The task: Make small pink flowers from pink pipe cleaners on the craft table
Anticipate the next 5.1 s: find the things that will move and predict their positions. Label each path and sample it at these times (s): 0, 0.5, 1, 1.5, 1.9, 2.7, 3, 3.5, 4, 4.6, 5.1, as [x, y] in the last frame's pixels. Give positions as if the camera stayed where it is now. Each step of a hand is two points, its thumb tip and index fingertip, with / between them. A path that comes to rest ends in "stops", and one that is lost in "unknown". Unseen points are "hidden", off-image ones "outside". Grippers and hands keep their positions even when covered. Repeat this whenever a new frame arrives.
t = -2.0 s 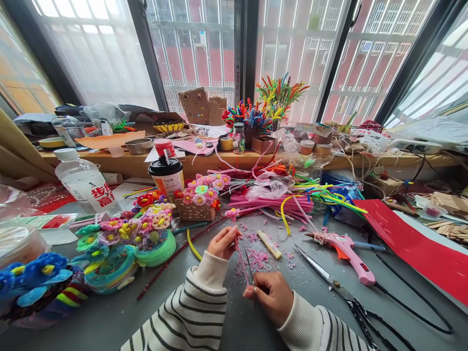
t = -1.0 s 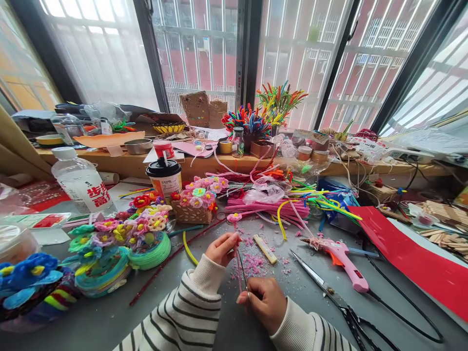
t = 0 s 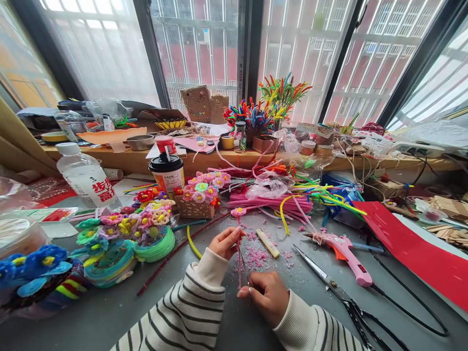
pink pipe cleaner flower with stem: [238, 214] [234, 213] [233, 214] [225, 212] [228, 214] [225, 213] [227, 213] [229, 199] [228, 198] [218, 200] [228, 198]
small metal scissors: [245, 273] [247, 273] [245, 283] [247, 277] [248, 276] [259, 258] [262, 259] [258, 258] [244, 281] [248, 274] [246, 280]
left hand: [240, 231]/[243, 235] [237, 228]/[239, 235] [238, 227]/[238, 236] [233, 224]/[235, 230] [236, 227]/[236, 234] [232, 224]/[232, 232] [236, 226]/[237, 234] [241, 232]/[241, 227] [238, 231]/[240, 224] [235, 228]/[235, 223] [240, 231]/[241, 226]
right hand: [236, 288]/[256, 301] [241, 290]/[249, 304] [237, 299]/[247, 308] [237, 285]/[253, 303] [247, 290]/[245, 314] [252, 271]/[252, 292] [247, 274]/[246, 281] [255, 271]/[242, 291] [239, 303]/[245, 314] [238, 287]/[257, 306] [234, 298]/[253, 308]

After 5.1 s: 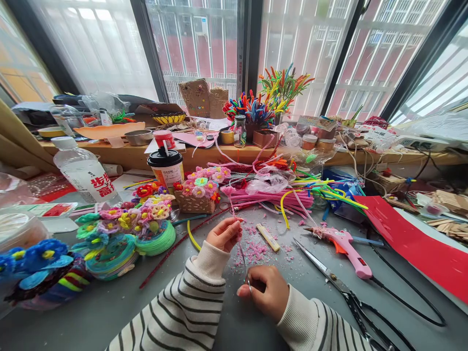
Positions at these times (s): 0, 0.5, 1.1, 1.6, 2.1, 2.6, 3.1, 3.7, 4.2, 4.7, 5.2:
pink pipe cleaner flower with stem: [228, 193] [223, 192] [225, 192] [223, 194] [232, 196] [229, 193] [248, 200] [256, 209] [254, 210] [261, 206] [257, 207]
small metal scissors: [246, 273] [249, 267] [245, 273] [250, 268] [247, 271] [248, 267] [259, 254] stops
left hand: [240, 225]/[241, 220] [237, 223]/[237, 218] [237, 224]/[235, 221] [238, 224]/[237, 228] [242, 227]/[242, 232] [238, 223]/[239, 227] [250, 233]/[249, 238] [259, 242]/[253, 250] [261, 246]/[251, 251] [257, 243]/[257, 250] [259, 248]/[255, 256]
right hand: [235, 290]/[254, 300] [240, 281]/[251, 298] [232, 291]/[253, 298] [239, 284]/[248, 294] [234, 287]/[255, 296] [239, 276]/[258, 293] [261, 267]/[248, 281] [256, 269]/[250, 289] [253, 263]/[253, 289] [253, 260]/[260, 280] [255, 264]/[255, 286]

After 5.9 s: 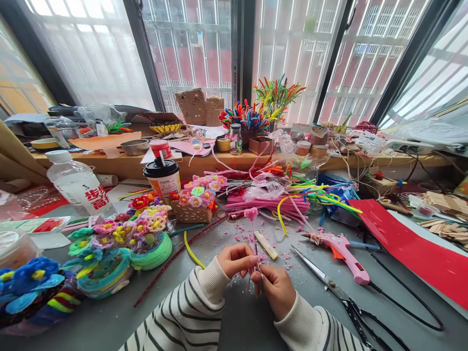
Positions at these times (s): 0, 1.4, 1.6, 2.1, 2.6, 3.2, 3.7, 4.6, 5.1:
pink pipe cleaner flower with stem: hidden [257, 213] [262, 214] [255, 214] [255, 214] [251, 221] [253, 220] [253, 218] [249, 213]

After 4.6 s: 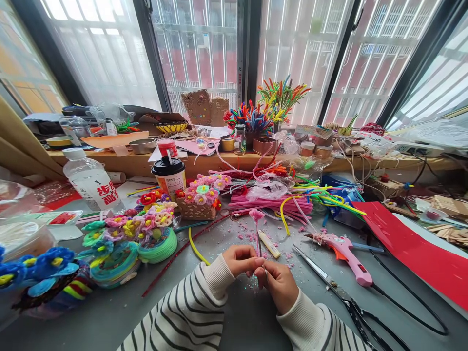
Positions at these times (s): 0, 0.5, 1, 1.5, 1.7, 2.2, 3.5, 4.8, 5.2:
pink pipe cleaner flower with stem: [256, 215] [252, 211] [262, 215] [258, 217] [257, 216] [256, 215] [236, 211] [227, 209] [230, 208]
small metal scissors: [261, 257] [261, 256] [258, 260] [259, 256] [259, 258] [260, 257] [269, 253] [251, 269] [251, 274]
left hand: [264, 260]/[254, 267] [258, 249]/[256, 265] [259, 249]/[254, 268] [262, 253]/[256, 271] [262, 254]/[255, 272] [261, 253]/[255, 261] [249, 237]/[249, 240] [238, 229]/[239, 234] [240, 231]/[242, 236]
right hand: [256, 267]/[254, 287] [264, 268]/[255, 289] [254, 272]/[253, 288] [257, 270]/[256, 292] [256, 270]/[254, 290] [255, 267]/[260, 289] [254, 265]/[257, 273] [245, 282]/[261, 300] [251, 292]/[249, 316]

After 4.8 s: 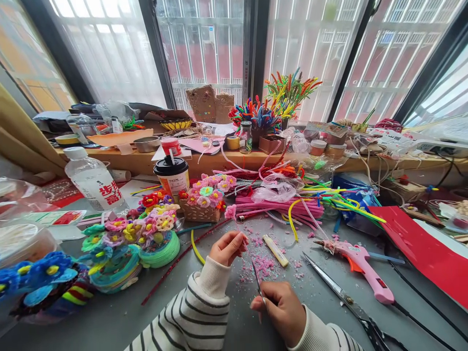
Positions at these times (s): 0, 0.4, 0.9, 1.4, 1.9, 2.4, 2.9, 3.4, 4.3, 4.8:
pink pipe cleaner flower with stem: [232, 214] [235, 213] [230, 213] [238, 216] [240, 217] [232, 216] [226, 214] [213, 242] outside outside
small metal scissors: [258, 281] [258, 287] [260, 279] [257, 285] [254, 287] [256, 282] [259, 290] [273, 275] [282, 269] [283, 270]
left hand: [244, 237]/[245, 241] [246, 239]/[248, 244] [243, 236]/[244, 240] [249, 240]/[245, 246] [247, 240]/[246, 247] [244, 237]/[243, 245] [236, 234]/[237, 240] [244, 250]/[244, 248] [278, 301]/[291, 295] [280, 302]/[294, 297]
right hand: [252, 297]/[269, 316] [259, 312]/[256, 334] [256, 296]/[266, 320] [254, 308]/[258, 324] [247, 312]/[266, 320] [247, 300]/[266, 320] [259, 319]/[259, 334] [277, 288]/[266, 316] [287, 280]/[279, 310] [289, 277]/[279, 307]

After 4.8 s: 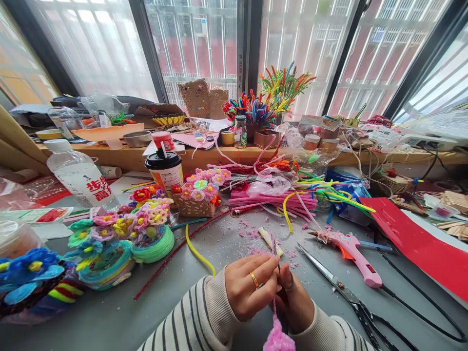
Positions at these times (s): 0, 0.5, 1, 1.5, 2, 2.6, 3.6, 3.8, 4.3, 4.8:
pink pipe cleaner flower with stem: [278, 339] [277, 339] [264, 324] [262, 323] [230, 306] [238, 315] [229, 309] [230, 307] [223, 305] [225, 308]
left hand: [274, 289]/[287, 284] [276, 291]/[286, 285] [272, 289]/[279, 280] [272, 289]/[278, 279] [263, 267]/[272, 255] [263, 275]/[274, 261] [257, 269]/[271, 256] stops

